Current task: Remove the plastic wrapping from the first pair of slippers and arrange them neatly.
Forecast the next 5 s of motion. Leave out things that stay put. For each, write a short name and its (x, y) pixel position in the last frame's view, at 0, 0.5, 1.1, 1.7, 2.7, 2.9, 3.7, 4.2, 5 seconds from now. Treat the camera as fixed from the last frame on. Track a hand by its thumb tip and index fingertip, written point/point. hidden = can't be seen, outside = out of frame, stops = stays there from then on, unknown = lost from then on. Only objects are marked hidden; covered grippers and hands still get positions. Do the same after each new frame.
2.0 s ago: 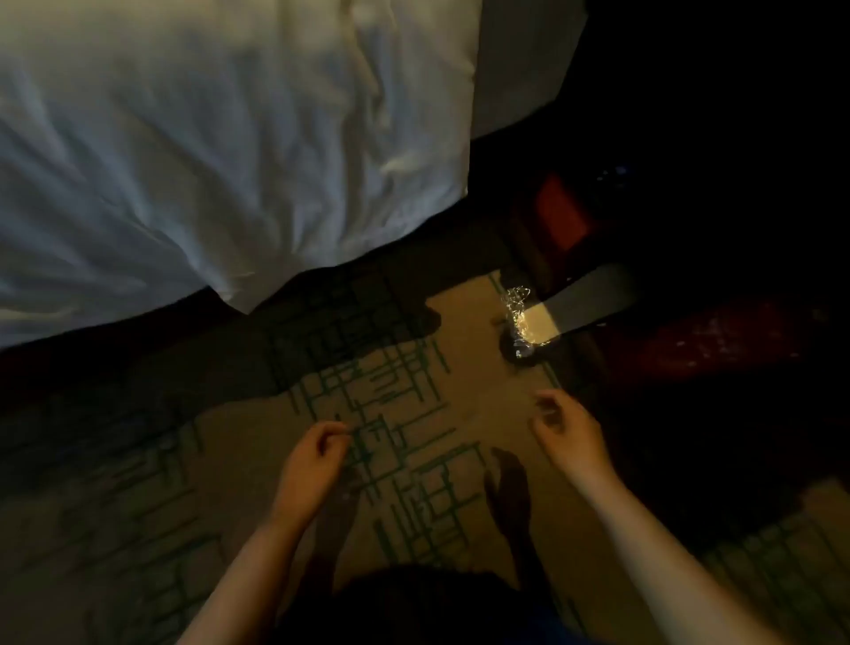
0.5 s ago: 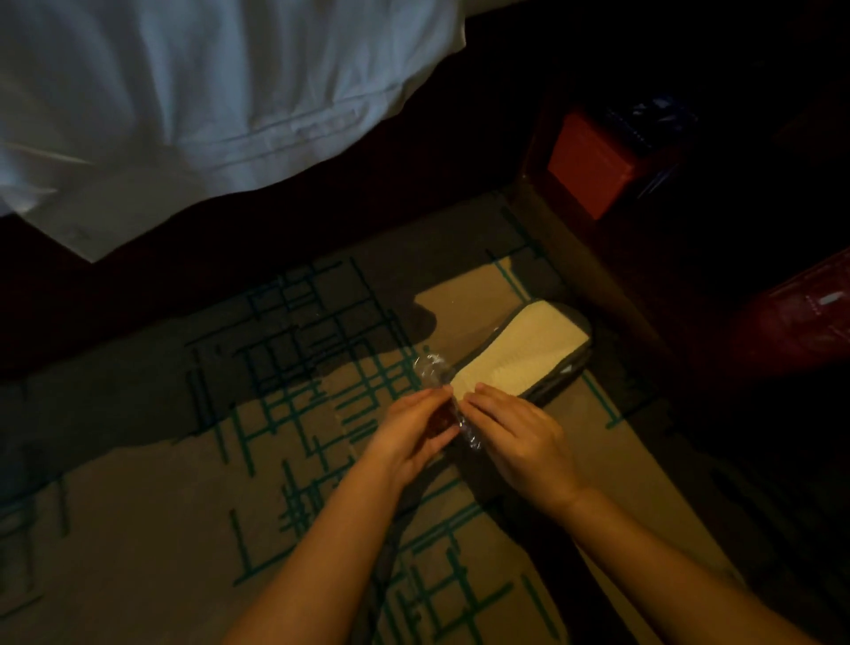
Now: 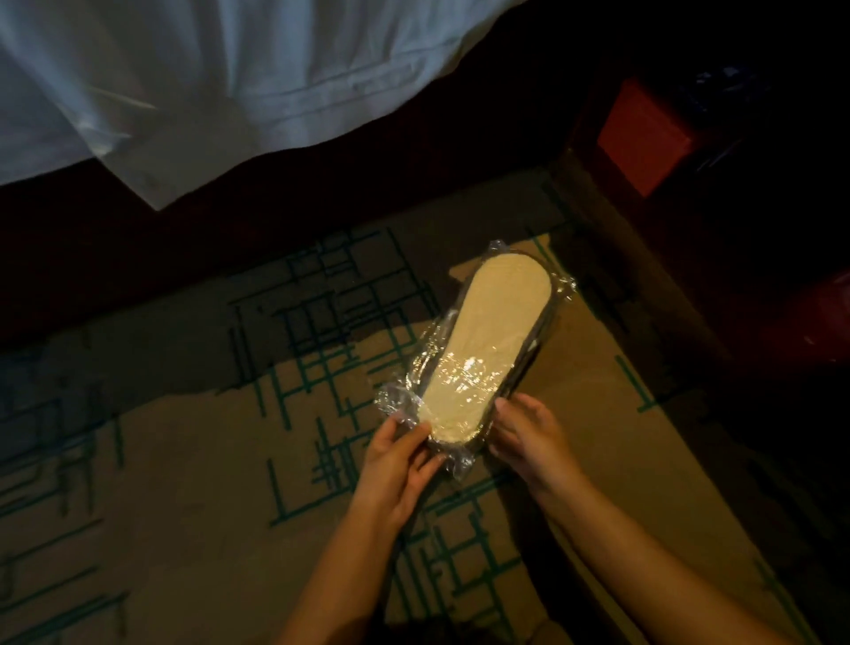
white slipper with grey trim: (486, 346) (473, 351) (496, 333) (477, 325) (375, 405) (387, 412) (440, 417) (416, 402) (411, 403)
clear plastic wrapper: (475, 359) (470, 361) (481, 351) (471, 342) (380, 418) (381, 423) (422, 425) (384, 403) (360, 380)
left hand: (429, 426)/(428, 402) (418, 414)/(427, 375) (398, 459)/(408, 438) (380, 381)/(357, 365) (374, 429)/(379, 425) (375, 434)/(349, 386) (372, 408)/(336, 370) (362, 413)/(362, 411) (370, 412)/(368, 407)
right hand: (495, 404)/(501, 393) (477, 399)/(478, 385) (495, 375)/(495, 362) (481, 376)/(479, 359) (463, 421)/(469, 399) (475, 416)/(480, 392) (531, 406)/(531, 391) (518, 417)/(519, 403) (507, 438)/(505, 421)

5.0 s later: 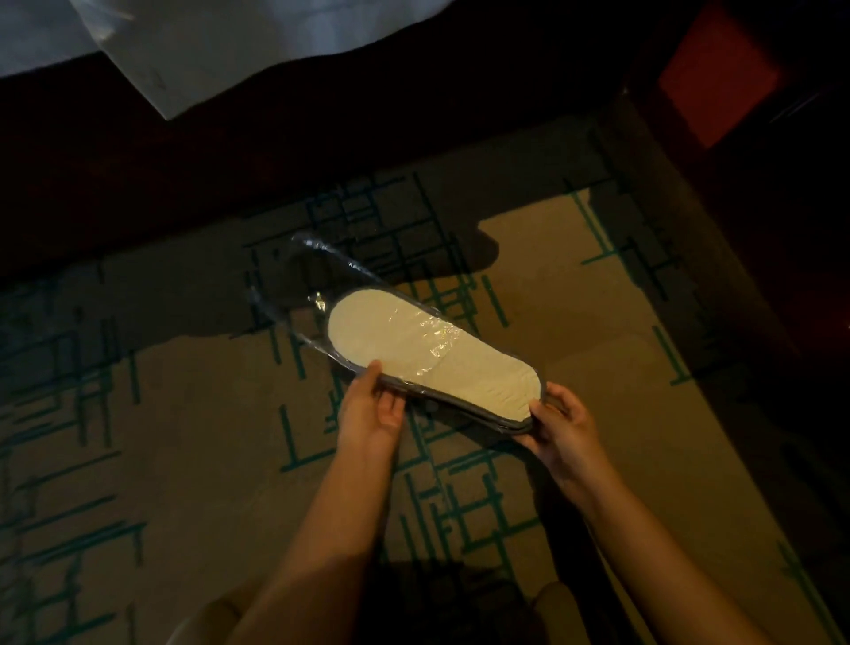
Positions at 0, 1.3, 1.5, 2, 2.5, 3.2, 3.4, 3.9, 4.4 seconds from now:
white slipper with grey trim: (433, 356) (464, 349) (464, 349) (464, 349) (462, 355) (444, 342) (433, 341) (366, 374) (485, 394)
white slipper with grey trim: hidden hidden hidden hidden hidden (481, 334) (476, 352) (478, 372) (451, 381)
clear plastic wrapper: (379, 330) (432, 400) (482, 353) (586, 273) (626, 304) stops
left hand: (387, 364)/(385, 360) (391, 356)/(413, 352) (414, 348)/(430, 347) (461, 406)/(450, 363) (441, 401)/(443, 376) (502, 428)/(436, 374) (483, 431)/(437, 381) (357, 422)/(348, 400) (407, 445)/(406, 432)
right hand: (530, 401)/(529, 384) (486, 376)/(482, 357) (538, 342)/(536, 327) (593, 330)/(609, 289) (523, 358)/(524, 329) (504, 386)/(482, 370) (490, 390)/(486, 355) (505, 379)/(501, 374) (470, 392)/(475, 382)

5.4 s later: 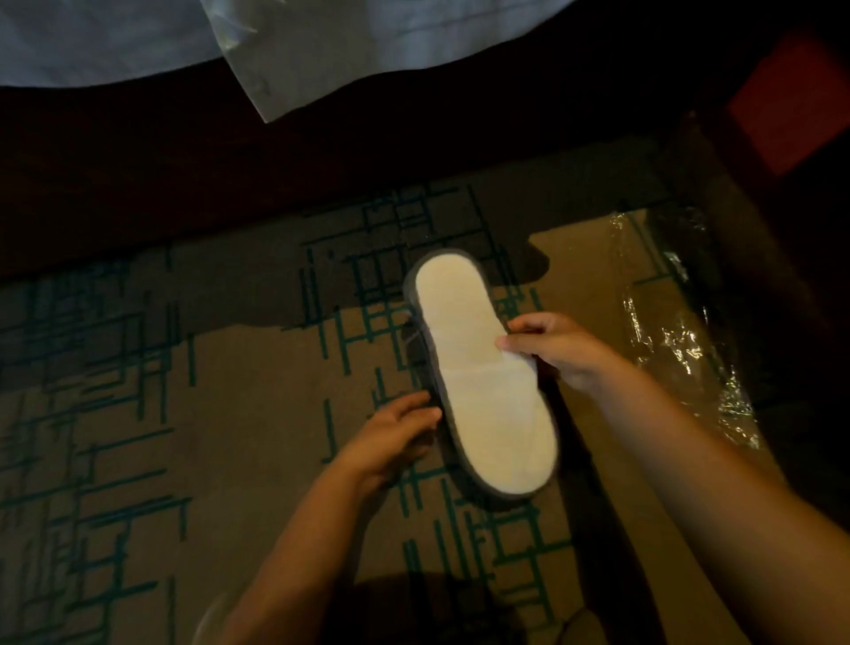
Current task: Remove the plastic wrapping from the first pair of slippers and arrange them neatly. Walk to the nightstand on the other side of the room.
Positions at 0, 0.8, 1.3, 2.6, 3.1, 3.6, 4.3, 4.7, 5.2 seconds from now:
white slipper with grey trim: (432, 386) (489, 346) (416, 377) (459, 349) (467, 309) (467, 281) (466, 269) stops
white slipper with grey trim: (483, 375) (548, 349) (502, 344) (539, 333) (543, 292) (539, 260) (537, 251) stops
left hand: (437, 413)/(438, 396) (448, 374)/(454, 373) (388, 419)/(388, 409) (474, 451)/(473, 385) (485, 403)/(481, 342) (488, 369)/(481, 311) (487, 356)/(478, 298) (478, 341)/(465, 297) unknown
right hand: (493, 347)/(493, 339) (580, 319)/(585, 307) (486, 385)/(484, 331) (535, 427)/(519, 378) (545, 378)/(528, 334) (544, 340)/(525, 299) (547, 336)/(528, 293) (530, 322)/(534, 299) unknown

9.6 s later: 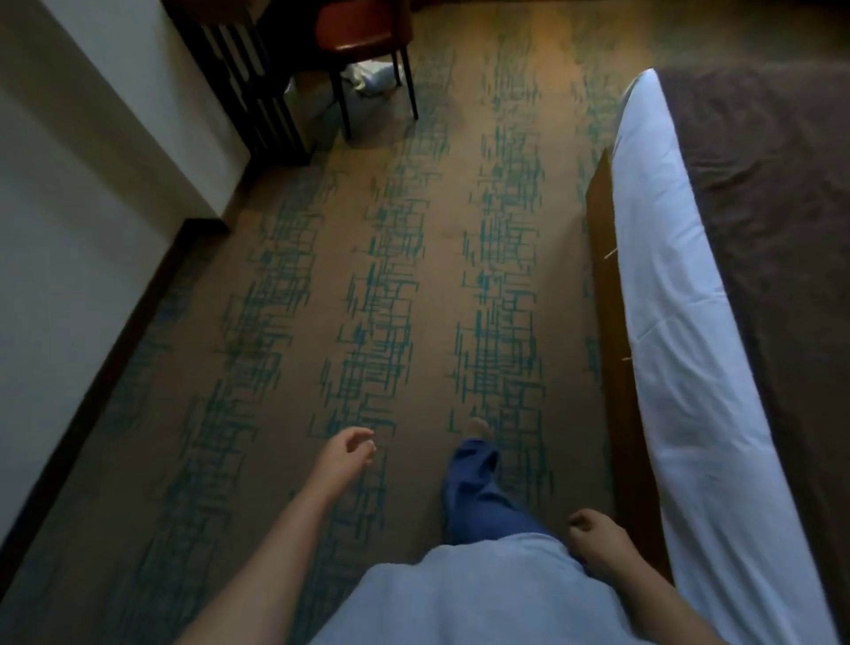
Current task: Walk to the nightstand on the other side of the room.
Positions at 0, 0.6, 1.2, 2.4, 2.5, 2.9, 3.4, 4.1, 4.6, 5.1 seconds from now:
left hand: (368, 445)/(374, 437) (388, 287)/(393, 283) (424, 84)/(427, 92) outside outside outside outside outside outside outside
right hand: (574, 534)/(568, 531) (531, 234)/(531, 239) (543, 172)/(538, 179) (601, 26)/(600, 27) (607, 27)/(604, 33) outside outside outside outside outside

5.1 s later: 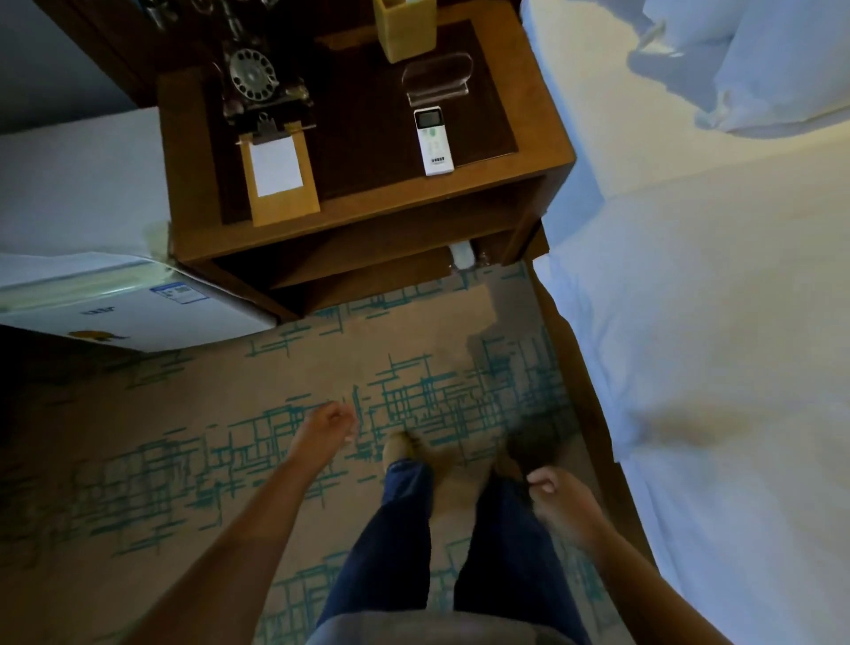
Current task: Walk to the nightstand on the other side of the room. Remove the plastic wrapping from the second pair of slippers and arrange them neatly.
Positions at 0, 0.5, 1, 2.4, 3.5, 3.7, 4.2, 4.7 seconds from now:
pair of white slippers in plastic wrap: (462, 254) (462, 254) (462, 254) (452, 281) (456, 335) stops
left hand: (349, 417)/(361, 418) (415, 391)/(420, 390) (417, 354)/(414, 344) (426, 346)/(415, 332) (461, 364)/(460, 363) (459, 359)/(458, 361) (457, 381)/(459, 361) (459, 408)/(461, 388)
right hand: (533, 491)/(524, 484) (488, 384)/(488, 389) (466, 340)/(466, 329) (462, 316)/(456, 308) (475, 373)/(473, 371) (476, 379)/(475, 379) (484, 395)/(481, 389) (472, 387)/(464, 370)

